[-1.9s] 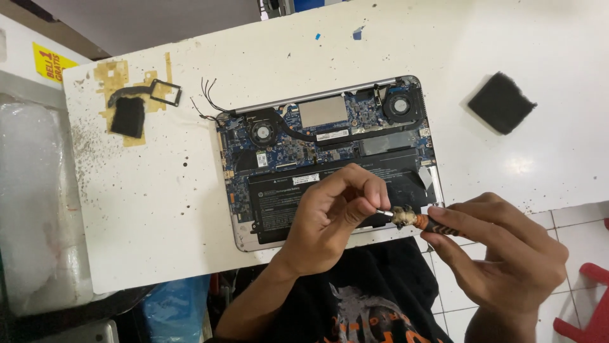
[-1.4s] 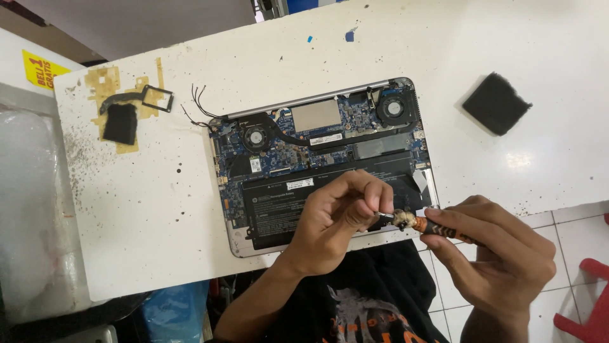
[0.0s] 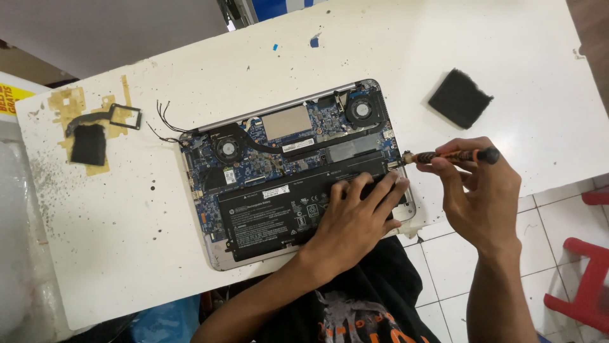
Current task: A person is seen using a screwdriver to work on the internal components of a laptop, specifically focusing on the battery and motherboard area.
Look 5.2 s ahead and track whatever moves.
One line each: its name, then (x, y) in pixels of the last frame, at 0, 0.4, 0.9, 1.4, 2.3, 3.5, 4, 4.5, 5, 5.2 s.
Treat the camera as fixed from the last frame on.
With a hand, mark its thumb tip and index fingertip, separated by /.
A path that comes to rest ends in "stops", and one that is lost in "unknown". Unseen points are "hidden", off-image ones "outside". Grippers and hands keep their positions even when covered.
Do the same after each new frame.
orange and black screwdriver: (451, 156) (435, 153) (433, 154) (426, 162) (394, 160) (386, 156) (386, 154) (385, 159) (374, 162) (369, 164)
left hand: (397, 223)/(403, 182) (397, 222)/(399, 183) (398, 223)/(398, 185) (399, 225)/(398, 184) (397, 224)/(391, 183) (398, 231)/(388, 183) (398, 227)/(388, 184) (400, 225)/(386, 183) (382, 209)/(372, 171) (404, 173)/(394, 149)
right hand: (435, 157)/(445, 152) (420, 156)/(427, 151) (419, 158)/(426, 150) (407, 168)/(415, 156) (420, 162)/(396, 155) (398, 158)/(397, 163) (383, 152)/(425, 156) (409, 154)/(418, 164) (359, 136)/(380, 116) (355, 115)/(364, 127)

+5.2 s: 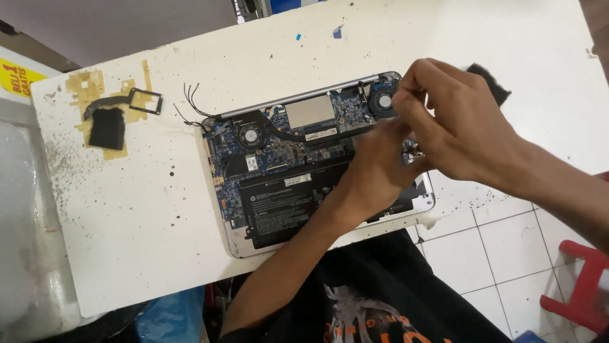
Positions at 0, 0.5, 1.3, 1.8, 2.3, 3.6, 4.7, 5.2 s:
orange and black screwdriver: (411, 143) (424, 142) (427, 143) (422, 151) (420, 145) (427, 154) hidden (432, 135)
left hand: (442, 154)/(429, 132) (439, 141)/(446, 137) (419, 224)/(405, 138) (419, 223)/(402, 140) (423, 223)/(402, 145) (416, 227)/(409, 150) (427, 220)/(409, 143) (431, 145)/(445, 140)
right hand: (402, 93)/(407, 107) (488, 153)/(427, 131) (458, 144)/(435, 137) (453, 155)/(445, 147) (425, 143)/(452, 151) (432, 173)/(433, 155) (425, 134)/(417, 129) (432, 136)/(432, 108)

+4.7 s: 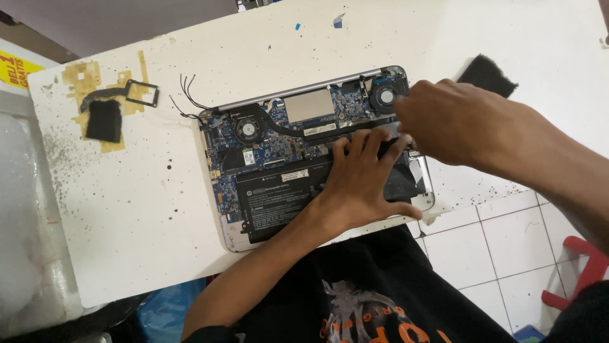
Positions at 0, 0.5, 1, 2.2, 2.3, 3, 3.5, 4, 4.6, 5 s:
orange and black screwdriver: hidden (429, 131) (423, 138) (424, 138) (422, 138) (514, 91) (452, 131) (438, 161) (402, 212) (399, 213)
tiny dark screw: (170, 161) (170, 161) (170, 161) (170, 161) (170, 161) (170, 161) (170, 161) (184, 151) (353, 216) (352, 217)
left hand: (422, 218)/(406, 139) (428, 141)/(442, 136) (436, 153)/(431, 139) (354, 140)/(369, 129) (326, 142)/(340, 127) (136, 176)/(136, 162) (147, 170)/(150, 163) (178, 154)/(175, 153) (342, 213)/(344, 212) (342, 210)/(344, 209)
right hand: (421, 130)/(414, 125) (428, 133)/(428, 104) (464, 149)/(433, 124) (437, 142)/(431, 133) (440, 130)/(440, 143) (512, 95)/(504, 87) (450, 138)/(449, 126) (418, 168)/(422, 145) (389, 223)/(399, 202) (384, 218)/(396, 203)

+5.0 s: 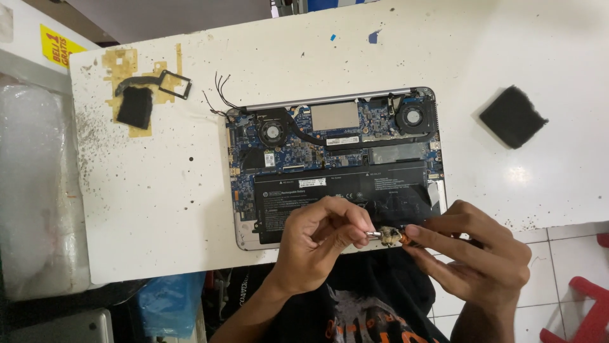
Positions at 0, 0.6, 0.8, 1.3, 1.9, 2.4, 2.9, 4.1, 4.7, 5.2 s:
orange and black screwdriver: (419, 239) (413, 230) (418, 213) (410, 153) (389, 157) (376, 155) (361, 165) stops
tiny dark screw: (367, 234) (362, 216) (361, 193) hidden hidden hidden hidden hidden hidden hidden
left hand: (363, 229)/(364, 229) (354, 214)/(357, 211) (363, 211)/(357, 177) (359, 201)/(360, 172) (360, 202)/(358, 173) (358, 204)/(356, 175) (355, 203)/(354, 175) (174, 181)/(173, 173) (173, 167)/(175, 163) (158, 166)/(161, 165)
right hand: (402, 241)/(416, 229) (394, 234)/(393, 217) (418, 225)/(418, 207) (397, 155)/(402, 153) (375, 166)/(379, 154) (373, 164)/(380, 150) (400, 162)/(363, 148) (386, 161)/(364, 147) (363, 166)/(372, 169) (379, 150)/(371, 168)

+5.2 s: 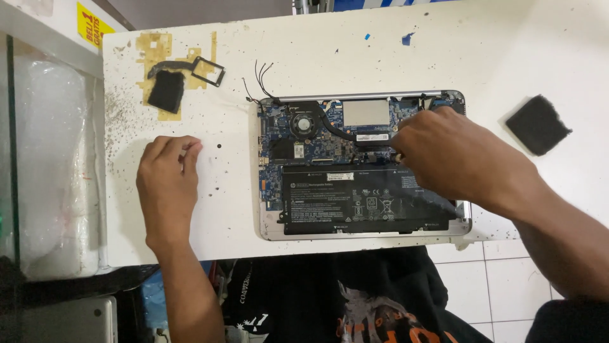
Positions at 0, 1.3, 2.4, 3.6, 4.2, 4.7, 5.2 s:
orange and black screwdriver: (400, 156) (400, 184) (429, 186) (417, 196) (407, 196) (422, 189) (444, 193)
black flat-headed screw: (219, 146) (296, 169) (353, 173) (348, 171) (346, 169) (363, 162) (366, 179)
left hand: (196, 148)/(198, 147) (292, 169)/(298, 168) (357, 173)/(358, 171) (354, 177)/(345, 173) (345, 178)/(344, 172) (368, 180)/(366, 173) (362, 180)/(366, 175)
right hand: (422, 144)/(410, 163) (380, 199)/(382, 177) (409, 190)/(407, 173) (398, 197)/(406, 179) (393, 195)/(391, 180) (404, 196)/(402, 174) (423, 200)/(431, 182)

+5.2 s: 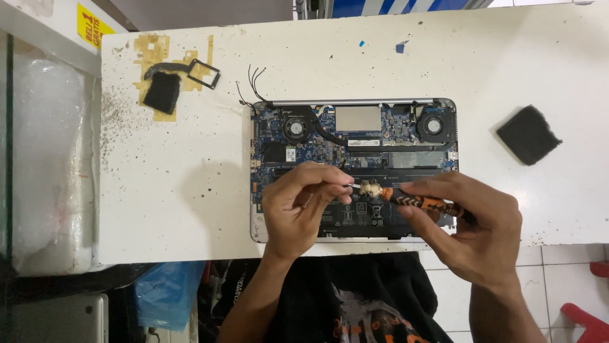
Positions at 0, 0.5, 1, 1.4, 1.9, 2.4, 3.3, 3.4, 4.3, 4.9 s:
orange and black screwdriver: (419, 201) (456, 204) (452, 199) (454, 216) (447, 214) (394, 153) (371, 158) (367, 157) hidden hidden
black flat-headed screw: (348, 185) (361, 208) (360, 216) (359, 225) (357, 229) hidden hidden hidden hidden hidden
left hand: (340, 187)/(344, 182) (354, 208)/(362, 201) (358, 211)/(361, 209) (357, 223)/(362, 220) (356, 228)/(361, 223) (350, 212)/(354, 185) (349, 216)/(350, 188) (349, 217)/(351, 190) (351, 218)/(351, 187) (367, 238)/(349, 192)
right hand: (399, 208)/(408, 190) (453, 211)/(451, 195) (456, 212)/(446, 193) (458, 229)/(456, 208) (448, 225)/(445, 208) (387, 153)/(386, 148) (356, 162)/(363, 155) (360, 169)/(367, 142) (371, 171)/(355, 155) (365, 171)/(356, 161)

